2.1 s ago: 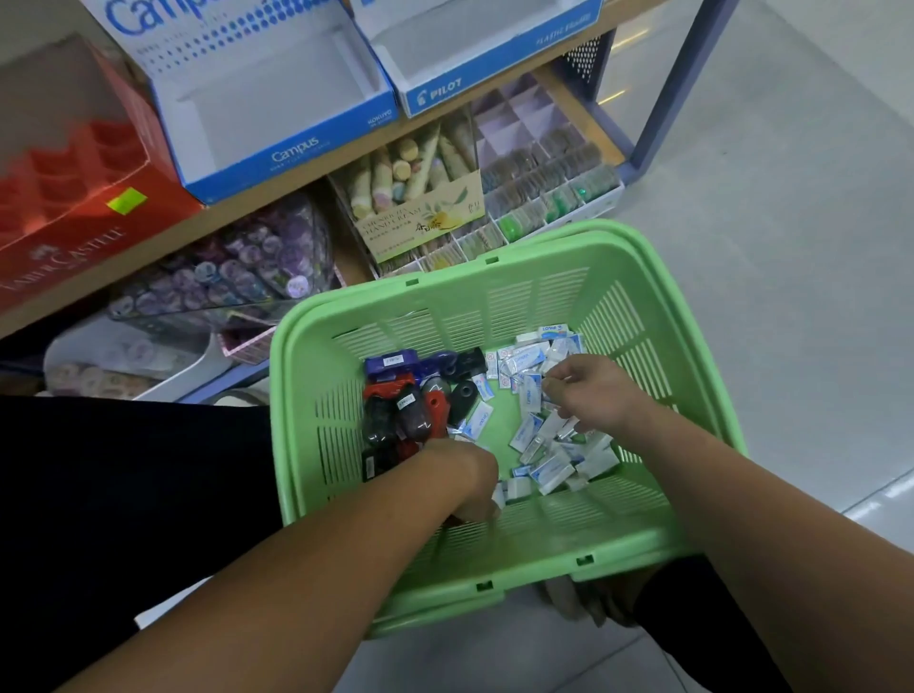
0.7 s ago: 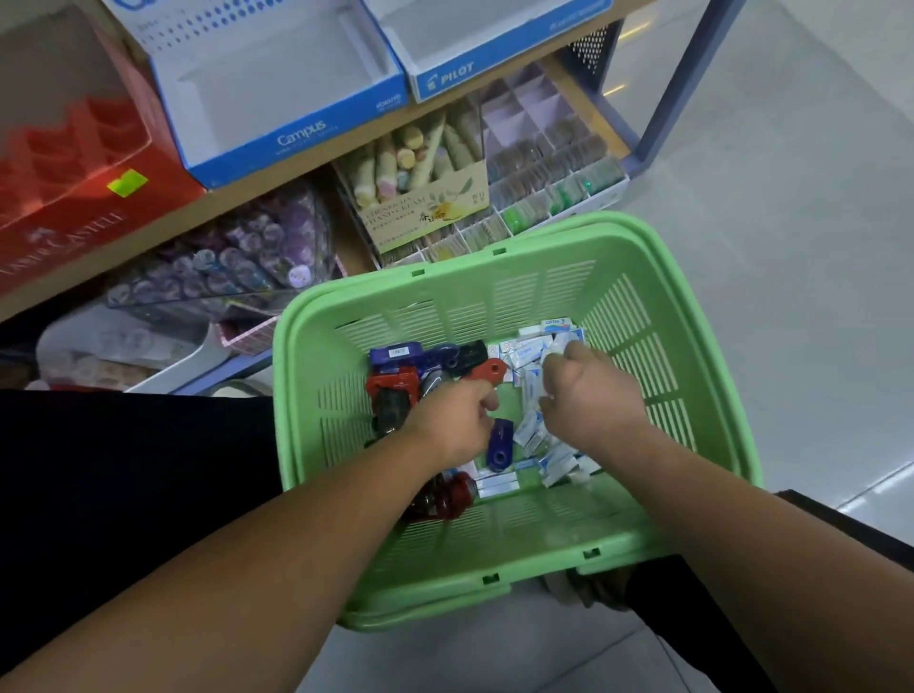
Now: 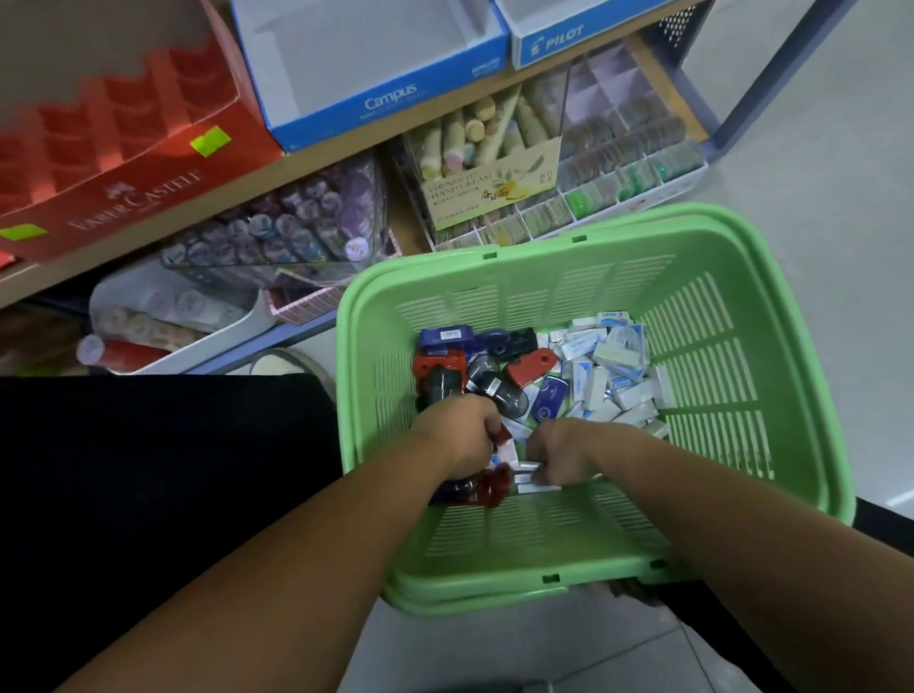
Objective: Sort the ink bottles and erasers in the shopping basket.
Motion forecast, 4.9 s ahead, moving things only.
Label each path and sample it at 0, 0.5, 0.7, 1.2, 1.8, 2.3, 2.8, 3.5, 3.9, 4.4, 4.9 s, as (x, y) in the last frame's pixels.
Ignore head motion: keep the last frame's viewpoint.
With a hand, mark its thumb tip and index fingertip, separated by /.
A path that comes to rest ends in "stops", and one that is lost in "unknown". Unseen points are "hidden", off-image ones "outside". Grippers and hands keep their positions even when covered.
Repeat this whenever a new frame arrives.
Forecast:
dark red ink bottle: (493, 486) (493, 486) (493, 486) (493, 486) (528, 494) (545, 482) stops
left hand: (479, 437)/(502, 432) (489, 445)/(501, 438) (492, 447)/(500, 439) (485, 455)/(496, 447) (450, 452)/(460, 442) (486, 493)/(504, 477) (458, 441)/(488, 421) (464, 441)/(483, 419) (470, 426)/(484, 411) (501, 481)/(527, 458) (518, 478)/(521, 469)
right hand: (536, 482)/(538, 467) (520, 489)/(522, 470) (523, 491)/(527, 477) (582, 457)/(562, 438) (513, 470)/(509, 440) (515, 456)/(507, 447) (502, 475)/(507, 463) (498, 489)/(498, 466) (596, 368)/(610, 351) (549, 415)/(539, 386) (553, 418)/(552, 407)

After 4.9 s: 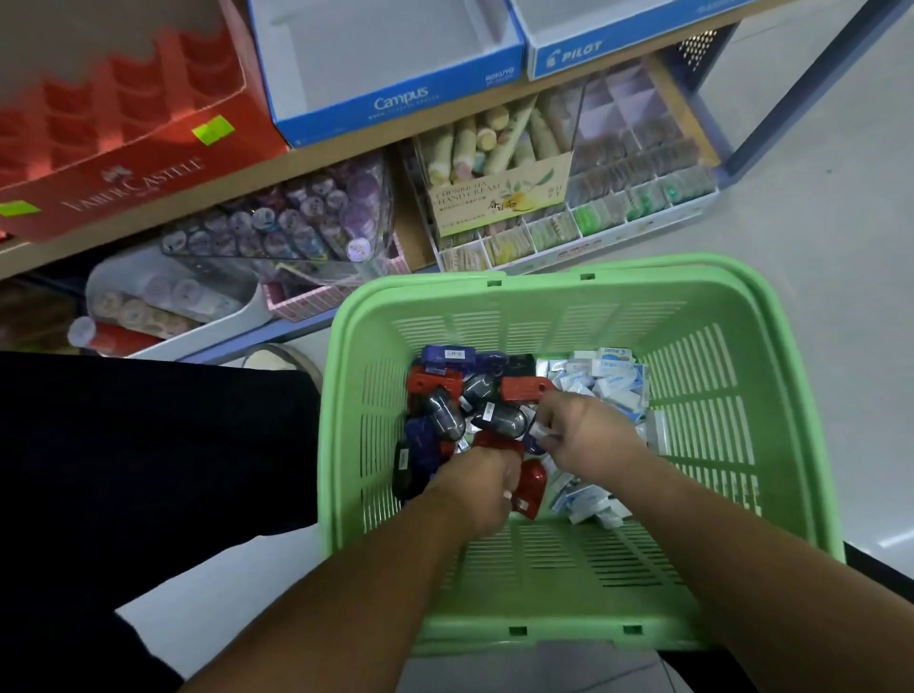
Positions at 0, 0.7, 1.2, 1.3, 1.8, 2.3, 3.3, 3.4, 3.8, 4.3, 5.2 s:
red ink bottle: (526, 387) (524, 389) (502, 431) (496, 462) (495, 492) (495, 492) hidden hidden hidden hidden hidden
blue ink bottle: (541, 430) (541, 430) (540, 431) (540, 431) (540, 431) (537, 478) stops
white and blue eraser: hidden hidden hidden hidden hidden hidden (524, 464) (530, 460) (529, 396) (519, 409) (584, 367)
white and blue eraser: hidden hidden hidden hidden hidden hidden (496, 439) (496, 439) (499, 437) (484, 408) (499, 397)
left hand: (505, 495)/(509, 486) (471, 417)/(488, 410) (450, 383)/(465, 379) (457, 385)/(473, 381) (486, 426)/(521, 391) (520, 445)/(502, 437) (495, 431)/(494, 424) (497, 439)/(495, 428) (489, 443)/(484, 435) (482, 410)/(471, 422) (504, 406)/(496, 418)
right hand: (545, 436)/(545, 424) (534, 391)/(531, 364) (502, 451)/(506, 427) (502, 485)/(505, 466) (542, 424)/(533, 407) (546, 434)/(524, 414) (522, 477)/(519, 459) (531, 474)/(529, 458) (527, 394)/(534, 389) (514, 420)/(517, 404) (572, 377)/(575, 368)

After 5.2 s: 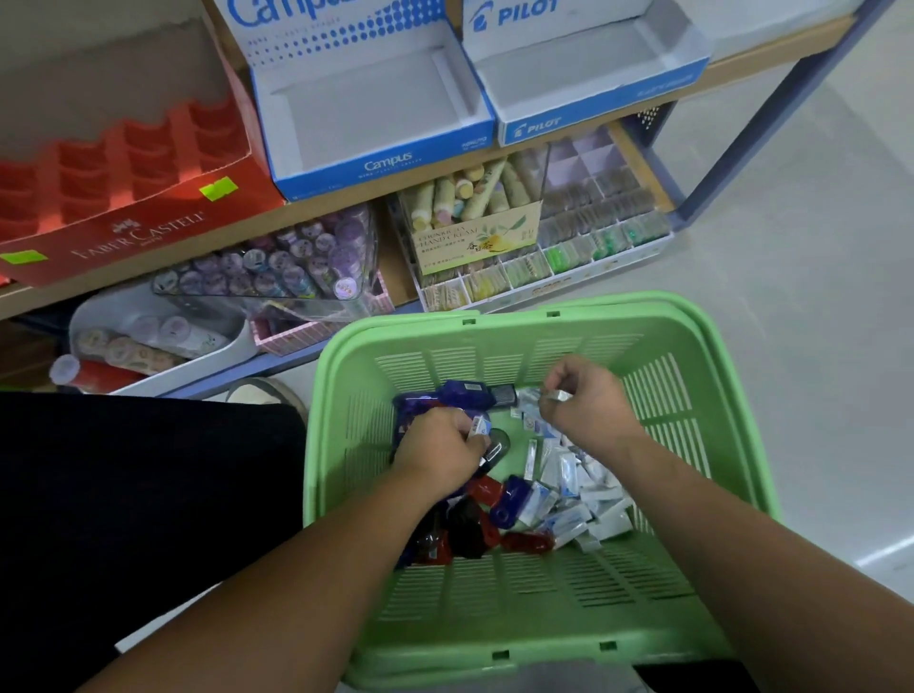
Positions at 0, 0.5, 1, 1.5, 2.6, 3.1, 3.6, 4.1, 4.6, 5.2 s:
blue ink bottle: hidden hidden hidden hidden (491, 402) (491, 402) (502, 416) (497, 419) (487, 398) (491, 399)
white and blue eraser: (558, 396) (585, 398) hidden hidden hidden hidden hidden hidden hidden hidden
white and blue eraser: hidden hidden hidden hidden (452, 403) (452, 403) (452, 403) (452, 403) (452, 403) (462, 419)
left hand: (484, 435)/(477, 446) (521, 422)/(536, 419) (507, 429)/(517, 416) (535, 439)/(511, 436) (547, 412)/(528, 393) (585, 438)/(577, 428) (448, 435)/(440, 400) (451, 444)/(441, 411) (454, 413)/(442, 434) (447, 420)/(451, 404)
right hand: (548, 406)/(550, 396) (571, 402)/(578, 384) (566, 413)/(569, 398) (568, 407)/(568, 395) (578, 401)/(574, 374) (597, 383)/(592, 365) (517, 417)/(507, 412) (512, 425)/(500, 404) (489, 398)/(494, 404) (506, 405)/(503, 408)

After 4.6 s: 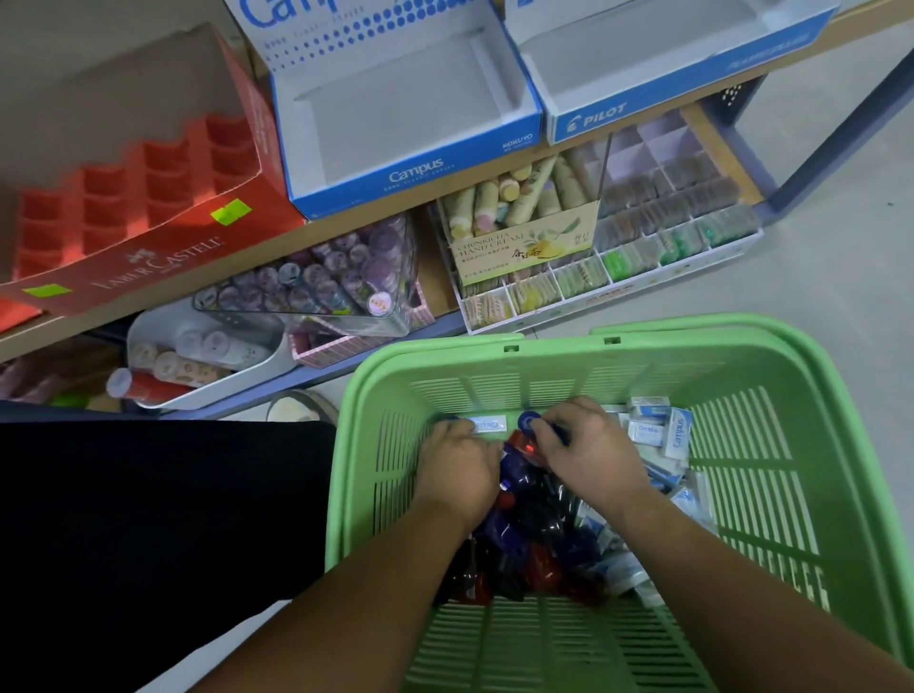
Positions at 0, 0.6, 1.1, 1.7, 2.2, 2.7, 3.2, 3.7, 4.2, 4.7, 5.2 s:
blue ink bottle: (533, 424) (537, 427) (512, 435) (512, 435) hidden hidden hidden hidden hidden hidden hidden
white and blue eraser: (488, 424) (505, 442) (558, 442) hidden hidden hidden hidden hidden hidden hidden hidden
white and blue Campus eraser: hidden hidden hidden hidden hidden hidden hidden (510, 479) (506, 480) (527, 468) (527, 467)
white and blue eraser: hidden hidden hidden hidden hidden hidden hidden hidden hidden (476, 497) (489, 516)
left hand: (496, 438)/(483, 457) (488, 443)/(494, 424) (560, 446)/(550, 464) (477, 546)/(494, 537) (484, 546)/(508, 493) (454, 466)/(474, 461) (476, 492)/(485, 463) (474, 498)/(486, 473) (459, 510)/(490, 487) (461, 501)/(479, 483) (475, 525)/(483, 500)
right hand: (535, 423)/(540, 429) (555, 431)/(552, 435) (591, 395)/(587, 413) (492, 531)/(511, 487) (539, 437)/(557, 478) (522, 490)/(510, 464) (509, 476)/(505, 467) (500, 510)/(499, 476) (510, 490)/(504, 491) (539, 468)/(535, 468) (539, 465)/(536, 465)

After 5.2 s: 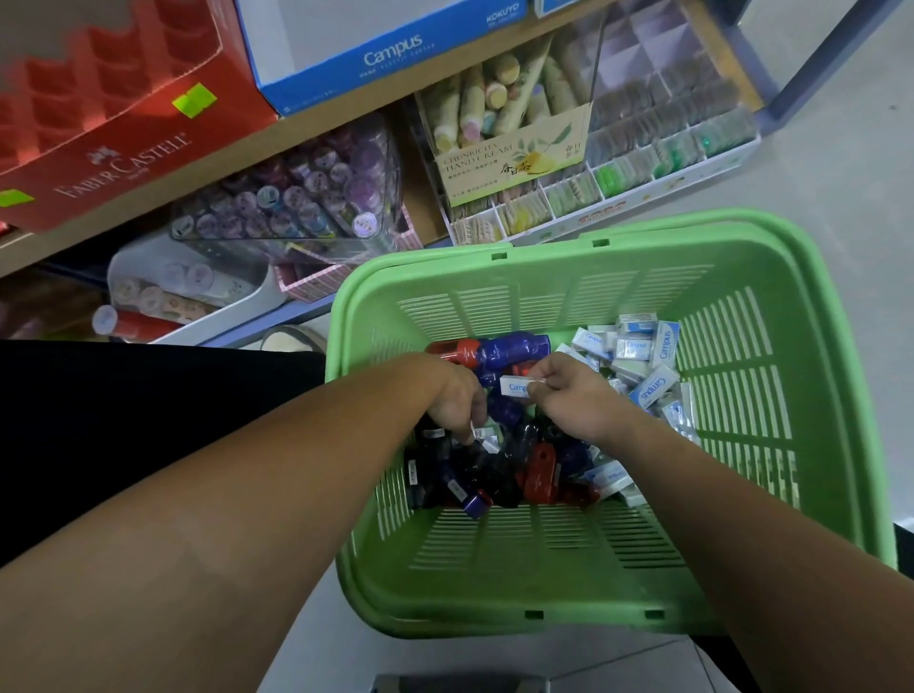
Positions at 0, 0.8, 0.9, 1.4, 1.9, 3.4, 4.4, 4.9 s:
white and blue Campus eraser: (520, 386) (539, 373) (555, 374) hidden hidden hidden hidden hidden
white and blue eraser: (484, 434) (486, 412) (493, 388) hidden hidden hidden hidden hidden
left hand: (471, 441)/(478, 421) (475, 441)/(473, 404) (485, 416)/(482, 386) (655, 398)/(606, 398) (477, 413)/(492, 404) (464, 406)/(456, 375) (472, 419)/(468, 392) (516, 365)/(510, 367)
right hand: (532, 383)/(528, 383) (555, 373)/(551, 373) (572, 371)/(568, 371) (664, 309)/(667, 291) (526, 422)/(528, 409) (500, 414)/(500, 404) (507, 412)/(514, 393) (553, 341)/(551, 354)

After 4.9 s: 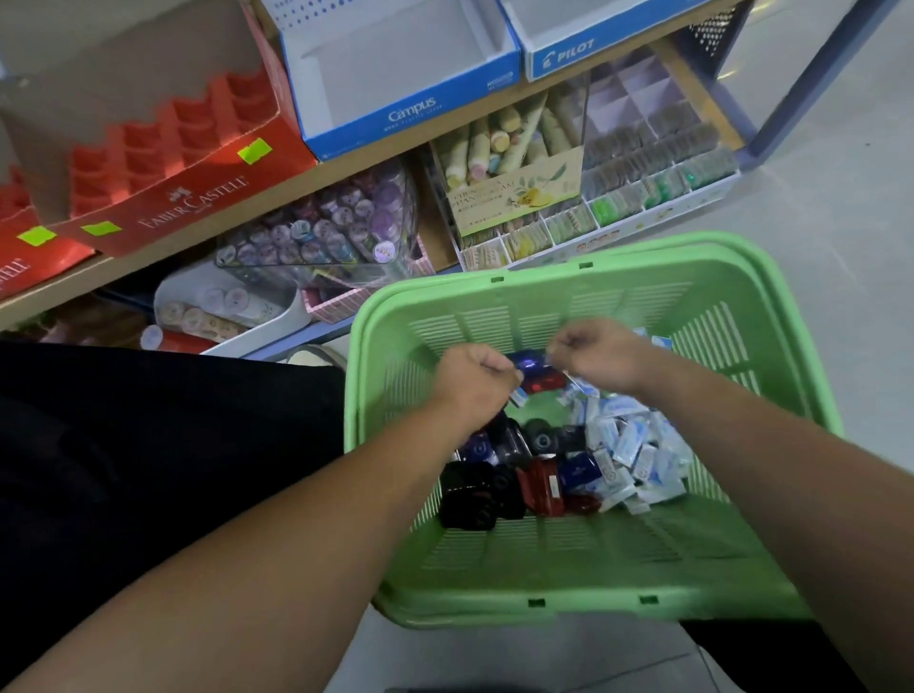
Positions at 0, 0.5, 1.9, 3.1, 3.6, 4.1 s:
white eraser: hidden hidden hidden (484, 474) (480, 475) (549, 415)
left hand: (518, 376)/(513, 377) (494, 487)/(498, 462) (473, 474)/(491, 475) (469, 477)/(490, 470) (469, 471)/(485, 463) (518, 435)/(524, 407)
right hand: (552, 353)/(551, 366) (533, 465)/(532, 445) (546, 429)/(549, 422) (541, 483)/(532, 460) (538, 479)/(531, 459) (542, 422)/(534, 414)

